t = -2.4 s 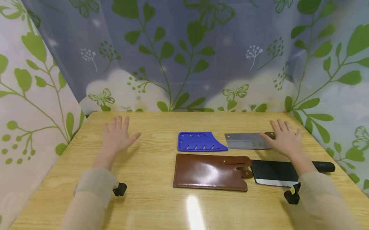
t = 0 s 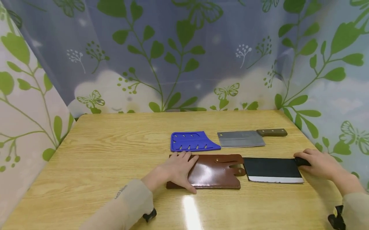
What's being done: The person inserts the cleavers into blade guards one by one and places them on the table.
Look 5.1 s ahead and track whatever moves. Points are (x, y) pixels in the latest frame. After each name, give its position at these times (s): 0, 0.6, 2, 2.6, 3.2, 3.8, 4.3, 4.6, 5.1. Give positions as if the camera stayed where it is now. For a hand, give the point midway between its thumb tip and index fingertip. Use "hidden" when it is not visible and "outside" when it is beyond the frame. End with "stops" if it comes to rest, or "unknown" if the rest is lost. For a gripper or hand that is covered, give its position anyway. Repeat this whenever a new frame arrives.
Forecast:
brown leather sheath: (205, 171) (197, 169) (181, 160) (178, 159) (177, 157) (180, 156) (184, 158) stops
black cleaver: (287, 168) (286, 167) (257, 153) (251, 151) (252, 151) (245, 151) (237, 151) (232, 150) (231, 148)
left hand: (197, 169) (190, 167) (174, 158) (171, 158) (170, 157) (173, 156) (177, 157) stops
right hand: (290, 160) (289, 159) (266, 147) (259, 145) (261, 145) (253, 146) (241, 143) (236, 143) (232, 143)

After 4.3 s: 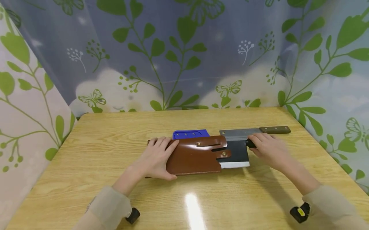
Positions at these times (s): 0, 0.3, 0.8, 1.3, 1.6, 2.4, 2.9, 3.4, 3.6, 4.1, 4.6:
brown leather sheath: (186, 157) (188, 157) (188, 156) (189, 156) (187, 155) (188, 156) (190, 155) (192, 155) (191, 155) (191, 157) (195, 161)
black cleaver: (239, 150) (235, 149) (234, 147) (236, 147) (234, 147) (233, 141) (236, 142) (238, 142) (238, 142) (236, 144) (240, 146)
left hand: (178, 156) (180, 156) (180, 156) (181, 156) (180, 155) (181, 156) (182, 156) (184, 156) (183, 157) (184, 159) (187, 160)
right hand: (243, 141) (238, 141) (235, 141) (241, 140) (244, 139) (237, 139) (231, 140) (234, 139) (234, 139) (234, 142) (234, 143)

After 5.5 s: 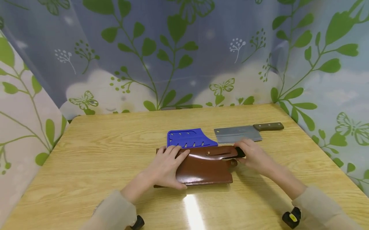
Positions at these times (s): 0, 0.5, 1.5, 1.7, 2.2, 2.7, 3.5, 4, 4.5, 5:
brown leather sheath: (195, 166) (192, 173) (197, 173) stops
black cleaver: (239, 153) (234, 161) (238, 161) stops
blue plastic blade guard: (189, 139) (189, 139) (189, 139) (189, 139) (189, 139) (189, 139) (188, 140) (188, 138) (180, 137) (178, 138)
left hand: (188, 165) (185, 172) (190, 172) (189, 166) (180, 140) (181, 136) (182, 140) (185, 139) (176, 137) (170, 138)
right hand: (233, 151) (230, 158) (234, 157) (237, 155) (247, 138) (262, 129) (256, 129) (259, 132) (262, 136) (265, 138)

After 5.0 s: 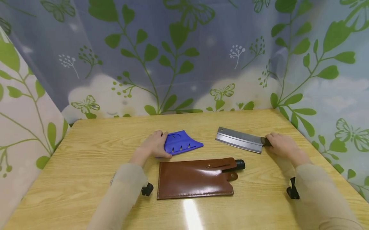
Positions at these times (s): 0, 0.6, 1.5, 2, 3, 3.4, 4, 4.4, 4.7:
blue plastic blade guard: (178, 142) (176, 141) (168, 142) (165, 146) (168, 153) (169, 153) stops
silver cleaver with wooden handle: (251, 142) (249, 138) (235, 134) (228, 136) (223, 136) stops
left hand: (171, 142) (167, 142) (157, 142) (153, 146) (156, 152) (158, 152) stops
right hand: (265, 143) (264, 138) (251, 131) (244, 130) (239, 132) stops

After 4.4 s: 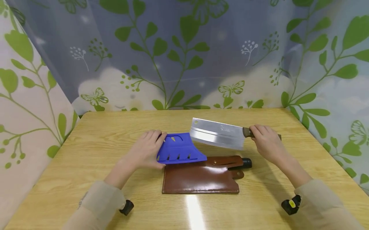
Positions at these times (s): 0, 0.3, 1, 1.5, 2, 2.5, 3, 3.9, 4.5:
silver cleaver with wooden handle: (231, 135) (233, 134) (234, 135) (236, 137) (236, 139) (233, 143) (231, 144) (221, 148) (215, 149)
right hand: (248, 132) (249, 132) (250, 132) (252, 132) (252, 133) (249, 136) (247, 136) (236, 140) (231, 141)

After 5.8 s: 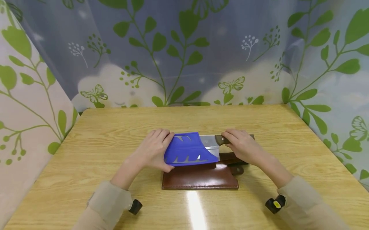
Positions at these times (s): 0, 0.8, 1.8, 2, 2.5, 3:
blue plastic blade guard: (187, 149) (189, 146) (194, 133) (194, 133) (195, 137) (195, 139)
silver cleaver with wooden handle: (208, 144) (209, 140) (211, 129) (211, 129) (210, 134) (209, 135)
left hand: (174, 148) (175, 146) (182, 132) (183, 132) (185, 135) (185, 137)
right hand: (222, 138) (229, 134) (234, 127) (232, 128) (231, 132) (231, 132)

